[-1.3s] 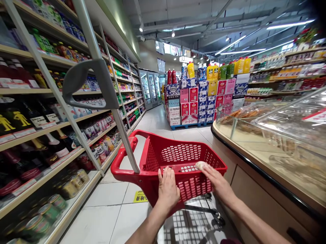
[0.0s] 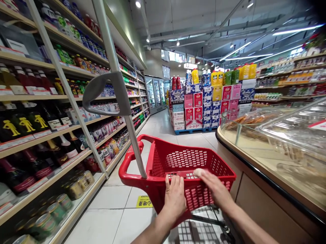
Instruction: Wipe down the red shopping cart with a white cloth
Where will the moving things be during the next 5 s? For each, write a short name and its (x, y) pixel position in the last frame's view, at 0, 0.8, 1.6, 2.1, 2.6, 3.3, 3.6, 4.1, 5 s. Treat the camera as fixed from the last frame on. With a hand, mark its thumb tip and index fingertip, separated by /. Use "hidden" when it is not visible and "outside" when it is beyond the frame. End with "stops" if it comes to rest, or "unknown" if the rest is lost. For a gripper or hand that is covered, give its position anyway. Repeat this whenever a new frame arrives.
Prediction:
red shopping cart: (181, 173) (186, 175) (186, 173) (185, 174) (186, 173) (181, 180) (177, 185) (184, 186) (191, 178)
white cloth: (199, 173) (230, 174) (208, 175) (235, 179) (202, 177) (156, 172) (123, 116) (143, 165) (184, 192)
left hand: (186, 194)/(183, 178) (190, 196)/(188, 179) (191, 196)/(189, 178) (191, 197)/(189, 179) (191, 198)/(190, 180) (142, 177)/(147, 175) (144, 179)/(148, 177) (142, 182)/(148, 173) (171, 190)/(175, 174)
right hand: (217, 184)/(204, 175) (235, 190)/(224, 175) (231, 196)/(216, 182) (242, 193)/(229, 179) (222, 193)/(208, 178) (166, 186)/(154, 179) (141, 139)/(124, 133) (155, 175)/(144, 169) (196, 202)/(188, 196)

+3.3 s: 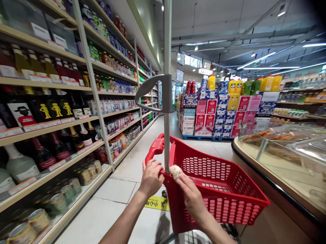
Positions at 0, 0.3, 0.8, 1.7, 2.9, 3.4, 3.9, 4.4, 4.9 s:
red shopping cart: (201, 183) (197, 187) (204, 189) (212, 184) (207, 179) stops
white cloth: (175, 171) (160, 111) (165, 161) (198, 196) (237, 205) (255, 221) (272, 205) (245, 222) (254, 211)
left hand: (160, 173)/(164, 172) (162, 175)/(165, 174) (159, 178)/(165, 171) (188, 192)/(194, 176) (212, 206)/(213, 190) (210, 204)/(213, 195) (211, 205)/(213, 195) (231, 217)/(238, 217) (218, 211)/(229, 204)
right hand: (184, 186)/(174, 177) (173, 135)/(160, 127) (176, 173)/(166, 166) (211, 209)/(202, 201) (246, 221)/(233, 205) (268, 232)/(259, 216) (280, 226)/(276, 210) (251, 221)/(246, 217) (253, 209)/(253, 197)

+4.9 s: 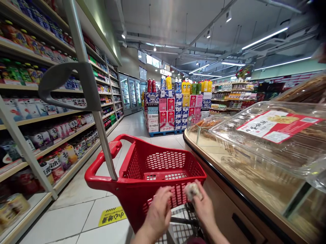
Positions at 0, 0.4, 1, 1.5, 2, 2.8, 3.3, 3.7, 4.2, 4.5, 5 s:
red shopping cart: (154, 176) (155, 175) (155, 177) (154, 179) (153, 182) (152, 179) (152, 179) (153, 179) (156, 180) (154, 182) (152, 184)
white cloth: (193, 191) (189, 190) (169, 200) (158, 185) (145, 184) (176, 181) (191, 176) (180, 182) (190, 177) (176, 180) (147, 184)
left hand: (164, 206)/(173, 194) (153, 193)/(156, 180) (153, 196)/(155, 180) (136, 193)/(139, 176) (125, 197)/(131, 179) (138, 196)/(140, 180) (140, 194)/(141, 180) (140, 195)/(141, 179) (141, 197)/(142, 180) (142, 199)/(144, 180) (107, 196)/(109, 176)
right hand: (191, 190)/(192, 179) (189, 195)/(187, 186) (172, 195)/(167, 197) (161, 194)/(156, 191) (156, 184)/(148, 177) (183, 184)/(174, 174) (197, 180)/(191, 170) (192, 184)/(183, 175) (189, 183)/(183, 172) (177, 185)/(169, 174) (153, 188)/(146, 175)

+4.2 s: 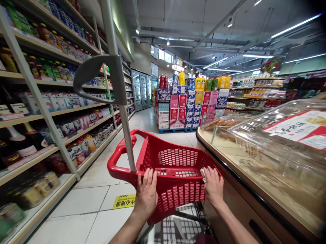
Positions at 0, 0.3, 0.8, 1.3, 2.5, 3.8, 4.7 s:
white cloth: (203, 174) (189, 175) (161, 176) (137, 181) (150, 196) (199, 178) (213, 196)
left hand: (155, 188)/(156, 172) (156, 189)/(157, 172) (125, 183)/(127, 165) (125, 185)/(129, 167) (124, 189)/(130, 169) (158, 184)/(162, 169) (158, 184)/(162, 169)
right hand: (202, 181)/(196, 169) (189, 180)/(182, 169) (167, 180)/(160, 168) (150, 180)/(142, 169) (158, 199)/(148, 194) (201, 192)/(193, 182) (216, 197)/(212, 183)

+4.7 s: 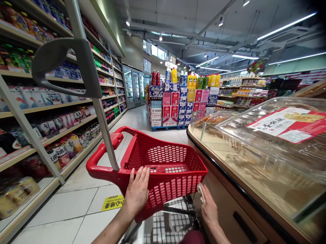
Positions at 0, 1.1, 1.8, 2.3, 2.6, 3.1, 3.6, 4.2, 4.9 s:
red shopping cart: (154, 171) (154, 172) (149, 175) (151, 174) (151, 170) (152, 169) (152, 169) (153, 172) (151, 175)
white cloth: (201, 192) (167, 183) (124, 177) (147, 177) (163, 175) (193, 172) (185, 176) (178, 174) (112, 181)
left hand: (145, 185)/(149, 169) (142, 188)/(146, 170) (106, 184)/(111, 166) (130, 185)/(134, 167) (143, 184)/(145, 168) (145, 186)/(148, 169) (145, 186)/(147, 169) (145, 187)/(147, 170) (103, 182)/(107, 164)
right hand: (204, 192)/(201, 179) (171, 189)/(164, 180) (133, 178)/(126, 168) (155, 177)/(148, 170) (176, 177)/(170, 168) (193, 174)/(187, 166) (193, 178)/(185, 167) (179, 177)/(172, 165) (118, 185)/(109, 176)

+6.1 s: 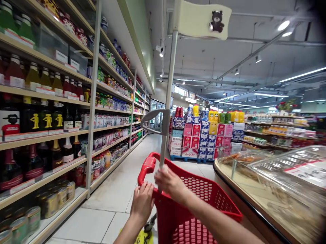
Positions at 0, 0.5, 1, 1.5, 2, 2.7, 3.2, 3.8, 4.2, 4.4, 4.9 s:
red shopping cart: (186, 203) (186, 205) (184, 193) (202, 220) (191, 226) (177, 220) (181, 218) (187, 221) (191, 220) (191, 218) (196, 218)
white cloth: (161, 175) (172, 211) (206, 207) (185, 188) (190, 199) (164, 199) (153, 197) (209, 217) (211, 214) (176, 196) (213, 201)
left hand: (150, 197)/(155, 187) (164, 205)/(161, 206) (190, 205)/(192, 204) (188, 194)/(192, 189) (202, 207)/(199, 193) (170, 204)/(174, 198) (160, 201)/(163, 193) (201, 215)/(206, 209) (201, 211)/(207, 206) (178, 198)/(183, 192) (200, 194)/(208, 188)
right hand: (159, 183)/(152, 181) (175, 211)/(171, 199) (209, 211)/(206, 202) (232, 203)/(223, 189) (230, 198)/(222, 185) (215, 196)/(209, 186) (217, 202)/(208, 191) (228, 208)/(218, 194) (234, 208)/(223, 192) (234, 210)/(224, 193) (216, 207)/(214, 189)

